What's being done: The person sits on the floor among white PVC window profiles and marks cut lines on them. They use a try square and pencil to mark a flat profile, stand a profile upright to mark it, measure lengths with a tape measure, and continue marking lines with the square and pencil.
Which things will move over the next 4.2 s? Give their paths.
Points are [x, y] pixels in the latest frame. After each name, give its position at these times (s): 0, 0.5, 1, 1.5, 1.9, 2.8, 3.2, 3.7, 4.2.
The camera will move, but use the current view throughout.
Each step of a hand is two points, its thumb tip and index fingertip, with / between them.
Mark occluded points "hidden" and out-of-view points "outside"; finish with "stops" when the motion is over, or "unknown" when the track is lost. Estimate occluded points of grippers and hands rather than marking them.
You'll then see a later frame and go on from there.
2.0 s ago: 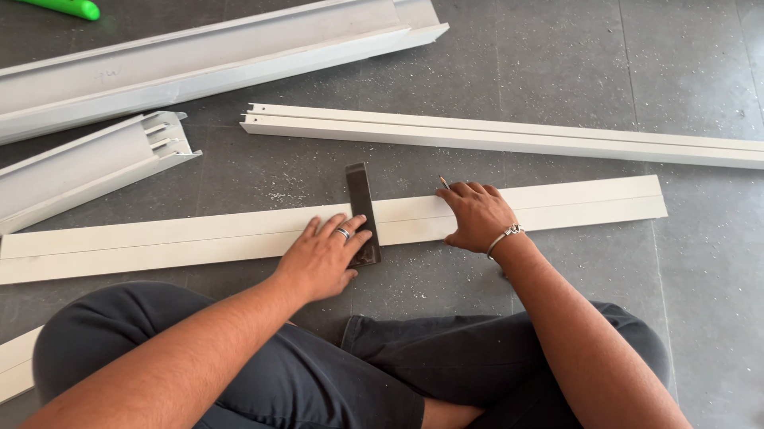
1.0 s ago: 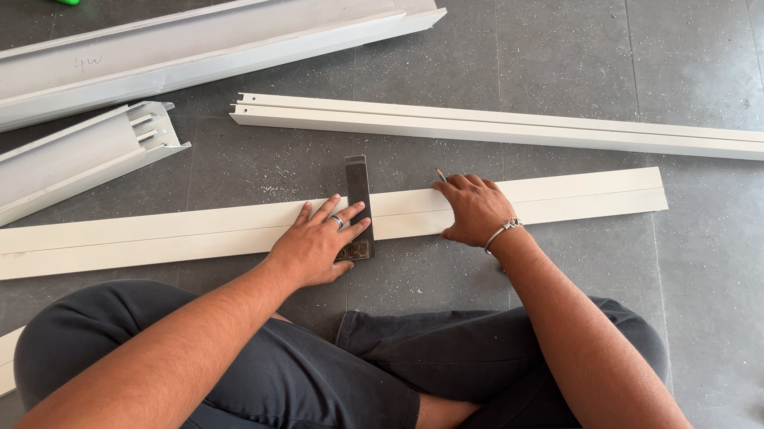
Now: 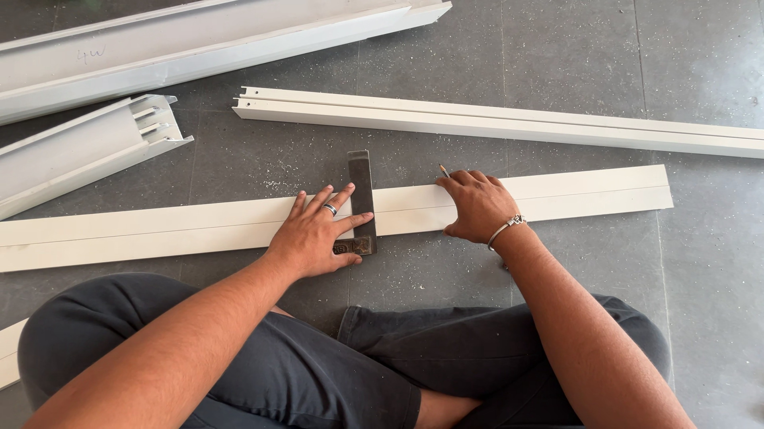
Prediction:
short pencil: [445, 173] [445, 173] [444, 173] [444, 173] [444, 171] [446, 172] [398, 206] [389, 195] [390, 194]
right hand: [445, 236]/[441, 181] [445, 236]/[440, 181] [446, 236]/[440, 182] [445, 236]/[441, 181] [445, 235]/[440, 181] [442, 232]/[440, 180] [404, 212]/[396, 203] [391, 199]/[387, 192] [389, 198]/[385, 193]

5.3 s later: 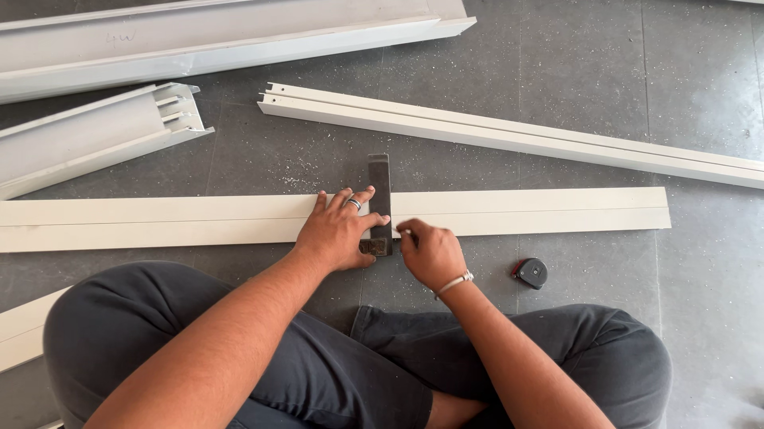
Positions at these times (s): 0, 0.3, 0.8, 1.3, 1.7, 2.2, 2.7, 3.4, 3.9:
metal try square: [380, 209] [379, 209] [379, 207] [376, 209] [339, 211] stops
short pencil: [407, 232] [405, 236] [412, 209] [418, 183] stops
left hand: [368, 268]/[382, 221] [368, 268]/[382, 220] [369, 268]/[383, 220] [367, 265]/[390, 205] [329, 267]/[352, 214] [320, 266]/[338, 203] unknown
right hand: [406, 233]/[401, 230] [405, 235]/[400, 233] [423, 222]/[413, 211] [414, 244]/[412, 189] [414, 242]/[411, 189] [415, 242]/[411, 189] [415, 242]/[411, 190] [415, 242]/[412, 190] [398, 224]/[403, 189]

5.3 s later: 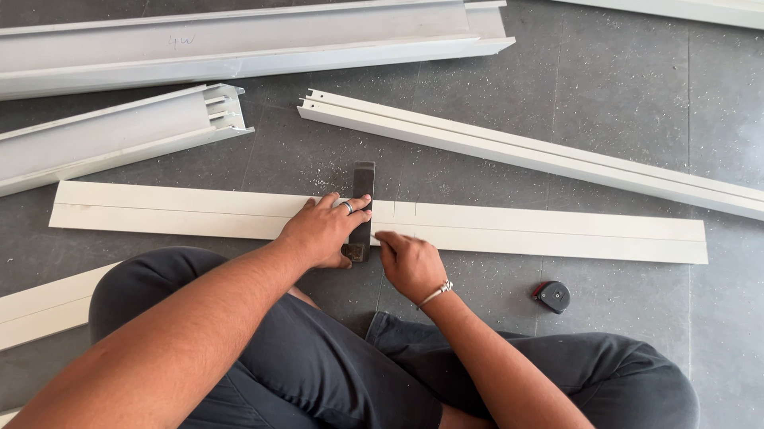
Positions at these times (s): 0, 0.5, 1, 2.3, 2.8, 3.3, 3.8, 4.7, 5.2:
metal try square: [362, 217] [364, 215] [363, 216] [381, 237] [429, 280] [429, 280] hidden hidden hidden
short pencil: [381, 241] [385, 204] [382, 210] hidden [501, 204] [462, 177] [441, 0] hidden outside
flat white PVC profile: [392, 213] [392, 213] [392, 213] [392, 213] [388, 210] [391, 198] outside outside outside
left hand: [342, 270]/[367, 213] [345, 271]/[368, 214] [344, 272]/[368, 214] [354, 230]/[349, 196] [332, 221]/[334, 193] [324, 195]/[332, 178] outside unknown
right hand: [384, 248]/[379, 241] [392, 207]/[387, 200] [388, 212]/[382, 207] [393, 207]/[406, 191] [469, 237]/[482, 209] [456, 210]/[456, 193] [398, 60]/[412, 22] unknown

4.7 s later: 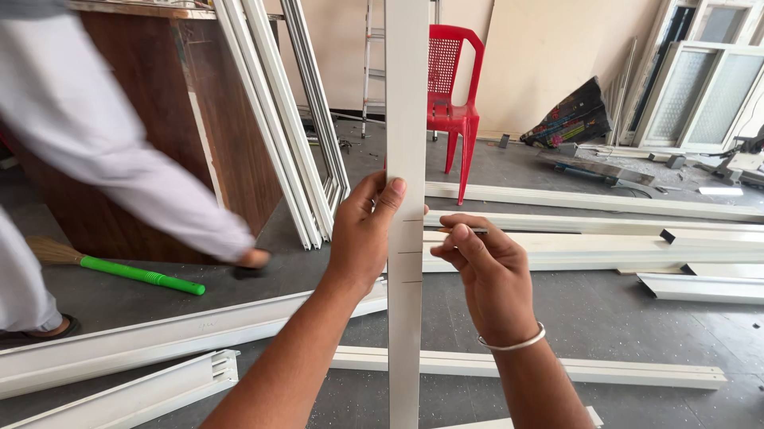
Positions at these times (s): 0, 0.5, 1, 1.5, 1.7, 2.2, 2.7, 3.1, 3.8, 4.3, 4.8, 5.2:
short pencil: [463, 230] [456, 226] [453, 221] [448, 237] [451, 222] [447, 262] [448, 262] [443, 273] [436, 228] [430, 223] stops
right hand: [462, 228]/[445, 220] [446, 225]/[446, 219] [440, 220]/[440, 215] [434, 231]/[434, 226] [437, 230]/[437, 224] [433, 257]/[433, 251] [433, 266]/[433, 261] [430, 275]/[430, 268] [436, 230]/[430, 219] [434, 222]/[422, 219] [432, 213]/[423, 219] [425, 215]/[419, 222]

